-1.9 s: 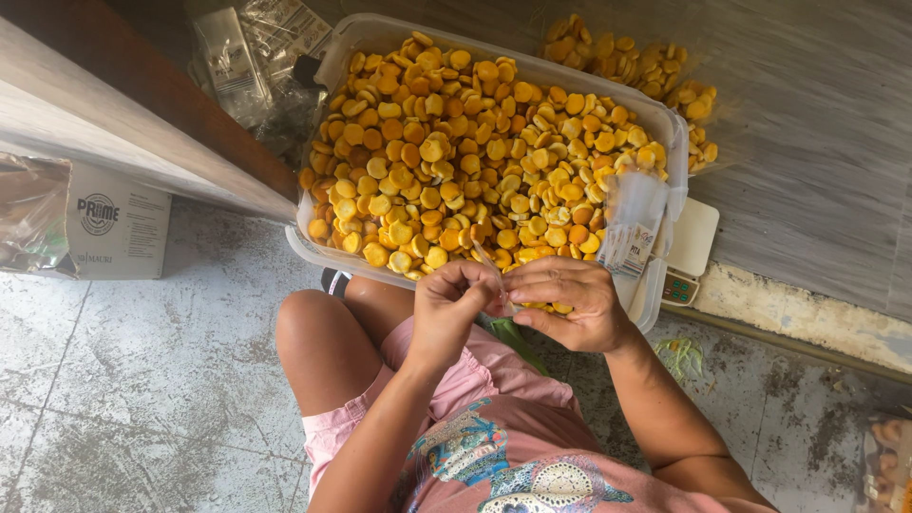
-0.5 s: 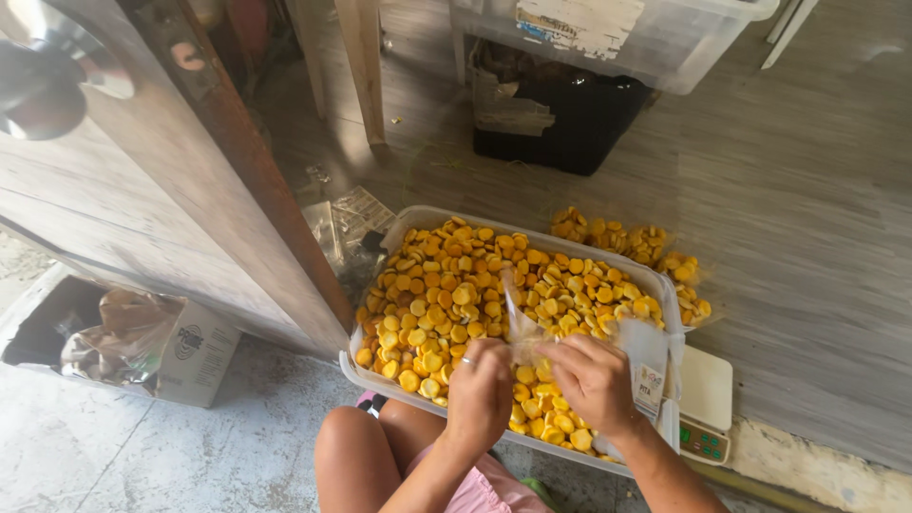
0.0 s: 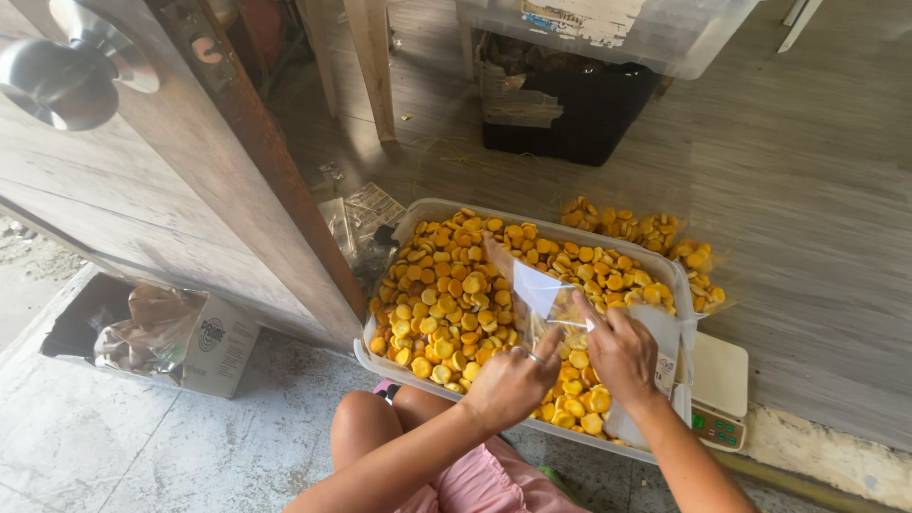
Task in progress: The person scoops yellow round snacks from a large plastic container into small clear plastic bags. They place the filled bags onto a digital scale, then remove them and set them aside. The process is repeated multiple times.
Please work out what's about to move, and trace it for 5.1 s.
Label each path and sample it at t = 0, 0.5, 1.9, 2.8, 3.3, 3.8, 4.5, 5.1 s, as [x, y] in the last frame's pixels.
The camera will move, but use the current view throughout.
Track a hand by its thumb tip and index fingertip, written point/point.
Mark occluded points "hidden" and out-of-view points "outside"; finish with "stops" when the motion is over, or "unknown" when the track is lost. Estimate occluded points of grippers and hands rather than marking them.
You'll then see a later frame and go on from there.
clear plastic bag with white label: [539, 299] [523, 315] [564, 436] [571, 429] [563, 448] [536, 368] [390, 278] [393, 265]
left hand: [538, 371]/[544, 352] [563, 385]/[571, 359] [534, 370]/[537, 342] [503, 398]/[516, 344] [534, 391]/[530, 346] [481, 337]/[491, 308] [336, 286]/[375, 264] [342, 280]/[374, 256]
right hand: [594, 329]/[578, 292] [539, 361]/[529, 338] [519, 378]/[504, 377] [522, 375]/[530, 376] [509, 413]/[500, 414] [516, 375]/[490, 360] [401, 232]/[402, 208] [511, 325]/[501, 301]

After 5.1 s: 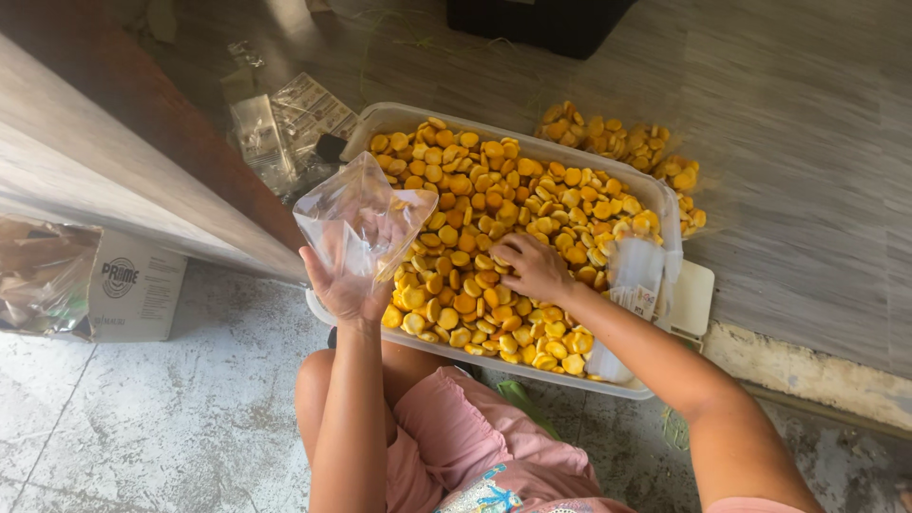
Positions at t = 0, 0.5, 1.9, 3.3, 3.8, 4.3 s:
clear plastic bag with white label: [365, 221] [402, 233] [386, 226] [389, 218] [420, 218] [455, 212]
handful of yellow round snacks: hidden [540, 248] hidden hidden hidden [520, 235]
left hand: [298, 248]/[337, 208] [327, 250]/[378, 218] [318, 246]/[368, 208] [323, 246]/[380, 208] [350, 243]/[382, 222] [387, 221]/[436, 204]
right hand: [502, 275]/[492, 249] [534, 246]/[524, 241] [479, 256]/[496, 196] [492, 251]/[488, 199] [476, 270]/[470, 220] [509, 228]/[495, 216]

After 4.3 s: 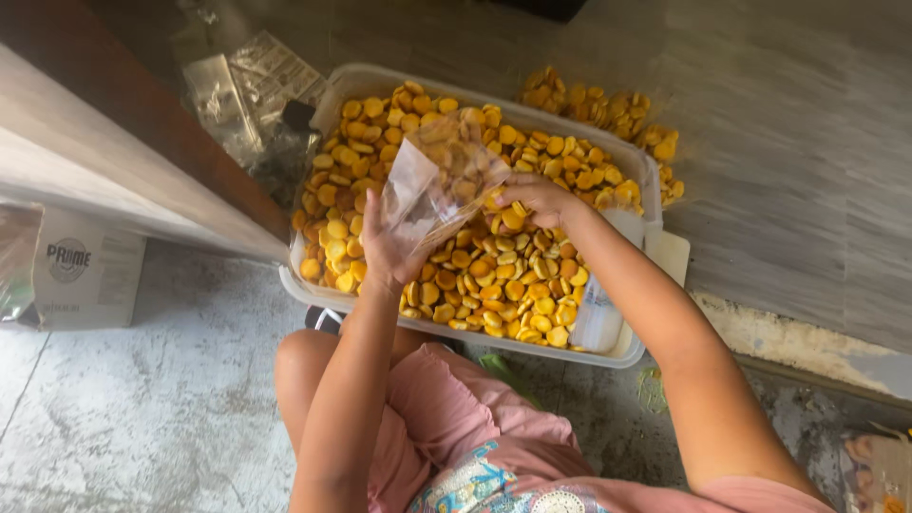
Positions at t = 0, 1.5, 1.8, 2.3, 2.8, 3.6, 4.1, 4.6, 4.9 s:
clear plastic bag with white label: [439, 182] [419, 174] [431, 193] [430, 221] [432, 207] [448, 191] [469, 210] [460, 224] [462, 227]
handful of yellow round snacks: [504, 207] [411, 213] [426, 220] [417, 228] [419, 225] [427, 233] hidden hidden hidden
handful of yellow round snacks: hidden hidden hidden hidden hidden [514, 143] [483, 195] hidden hidden
left hand: [367, 193]/[418, 175] [349, 190]/[393, 167] [362, 194]/[409, 175] [355, 202]/[411, 183] [358, 197]/[411, 183] [376, 191]/[420, 184] [403, 189]/[454, 193] [389, 196]/[438, 180] [390, 204]/[436, 180]
right hand: [493, 199]/[478, 186] [484, 259]/[457, 204] [483, 254]/[465, 214] [460, 251]/[451, 210] [481, 250]/[472, 229] [506, 166]/[468, 134] [456, 181]/[455, 190] [483, 215]/[450, 196] [483, 241]/[452, 214]

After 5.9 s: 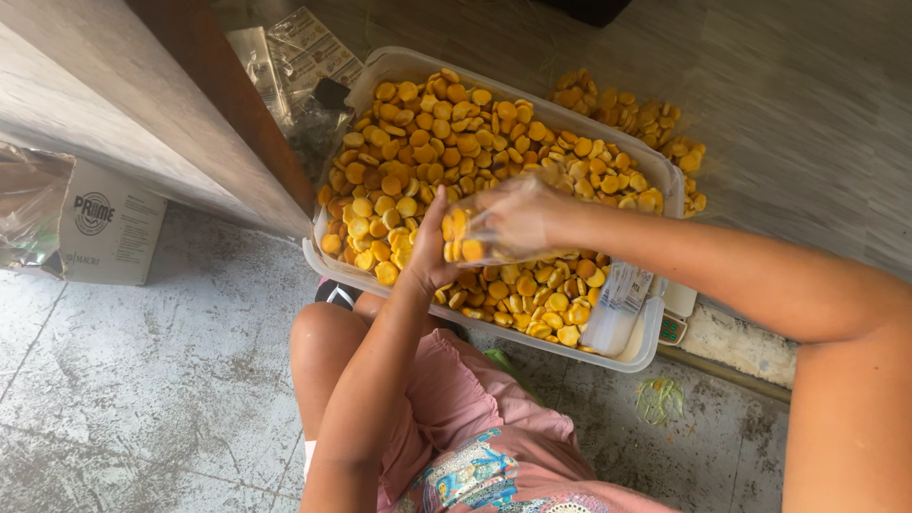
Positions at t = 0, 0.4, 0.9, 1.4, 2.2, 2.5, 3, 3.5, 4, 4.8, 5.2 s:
clear plastic bag with white label: [492, 225] [472, 255] [507, 192] [512, 202] [500, 218] [459, 169] [418, 147] [409, 135] [363, 138] [372, 139] [353, 134]
handful of browned round snacks: hidden hidden hidden hidden hidden [570, 149] [551, 172] [537, 188] [527, 200] hidden hidden
left hand: [442, 187]/[490, 194] [451, 192]/[508, 212] [428, 225]/[439, 165] [421, 217]/[449, 171] [430, 195]/[462, 174] [377, 178]/[418, 162] [334, 175]/[380, 148] [326, 171]/[371, 142] [304, 175]/[345, 148] [307, 171]/[348, 141] [299, 172]/[346, 142]
right hand: [491, 235]/[469, 209] [480, 273]/[451, 243] [529, 155]/[512, 160] [517, 184]/[505, 185] [472, 231]/[471, 237] [587, 139]/[582, 125] [466, 230]/[459, 217] [506, 159]/[511, 164] [515, 172]/[516, 182] [530, 171]/[527, 170] [531, 146]/[536, 146]

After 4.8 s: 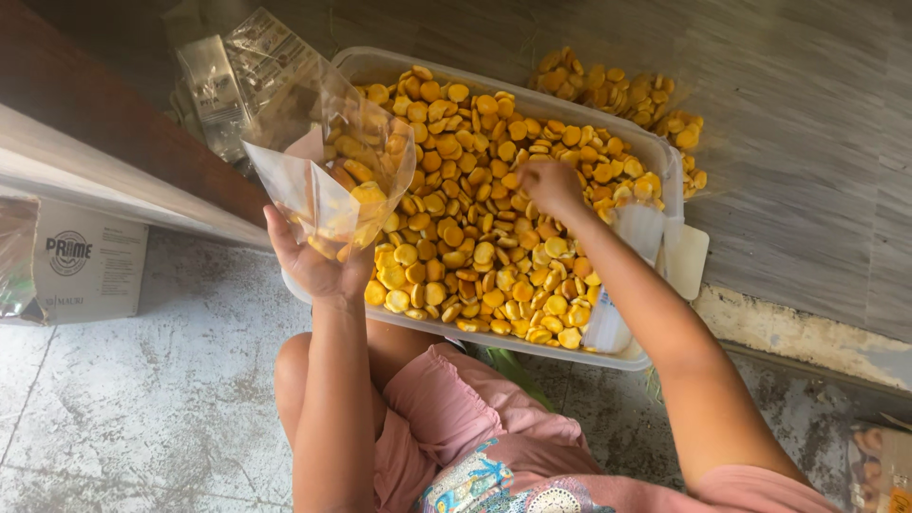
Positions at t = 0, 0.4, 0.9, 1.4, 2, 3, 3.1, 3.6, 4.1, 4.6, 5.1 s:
clear plastic bag with white label: [333, 168] [312, 166] [316, 171] [323, 171] [325, 167] [244, 204] [223, 204] [237, 183] [252, 172] [265, 167] [297, 163]
handful of browned round snacks: hidden hidden hidden [535, 172] hidden [469, 199] [451, 197] [439, 192] [426, 186] hidden hidden
left hand: [264, 213]/[308, 173] [257, 214]/[304, 175] [254, 214]/[305, 171] [259, 214]/[301, 174] [259, 215]/[300, 173] [222, 227]/[273, 168] [205, 228]/[254, 167] [202, 223]/[245, 163] [208, 217]/[250, 166] [201, 218]/[247, 172] [223, 214]/[267, 175]
right hand: [514, 175]/[511, 173] [514, 146]/[519, 144] [524, 165]/[521, 157] [530, 176]/[520, 163] [503, 160]/[518, 160] [465, 168]/[458, 183] [431, 177]/[435, 175] [360, 192]/[357, 177] [429, 173]/[431, 156] [435, 209]/[432, 203] [415, 272]/[405, 268]

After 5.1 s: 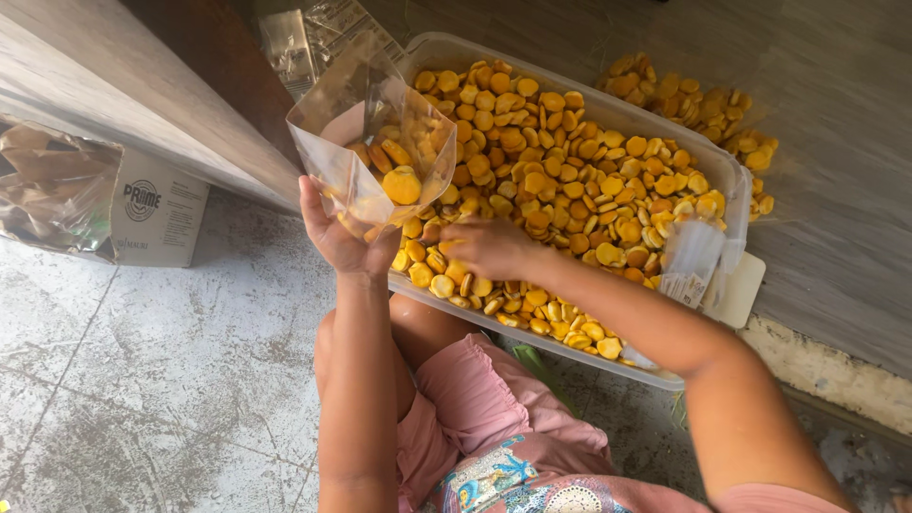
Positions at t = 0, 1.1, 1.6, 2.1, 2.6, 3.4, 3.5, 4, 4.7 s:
clear plastic bag with white label: [373, 143] [382, 141] [390, 139] [354, 151] [352, 156] [359, 159] [359, 158] [355, 148] [358, 148]
handful of browned round snacks: hidden hidden hidden hidden [463, 182] [470, 193] [471, 195] [476, 202] hidden
left hand: [299, 184]/[344, 151] [303, 179]/[343, 149] [308, 178]/[353, 148] [274, 188]/[323, 144] [272, 184]/[320, 140] [273, 186]/[322, 145] [270, 185]/[320, 144] [274, 184]/[324, 148] [278, 183]/[329, 144]
right hand: [463, 263]/[453, 257] [449, 195]/[442, 186] [460, 218]/[458, 209] [437, 245]/[434, 226] [482, 159]/[446, 152] [346, 177]/[340, 153] [351, 175]/[346, 154] [485, 172]/[459, 186] [500, 192]/[501, 191]

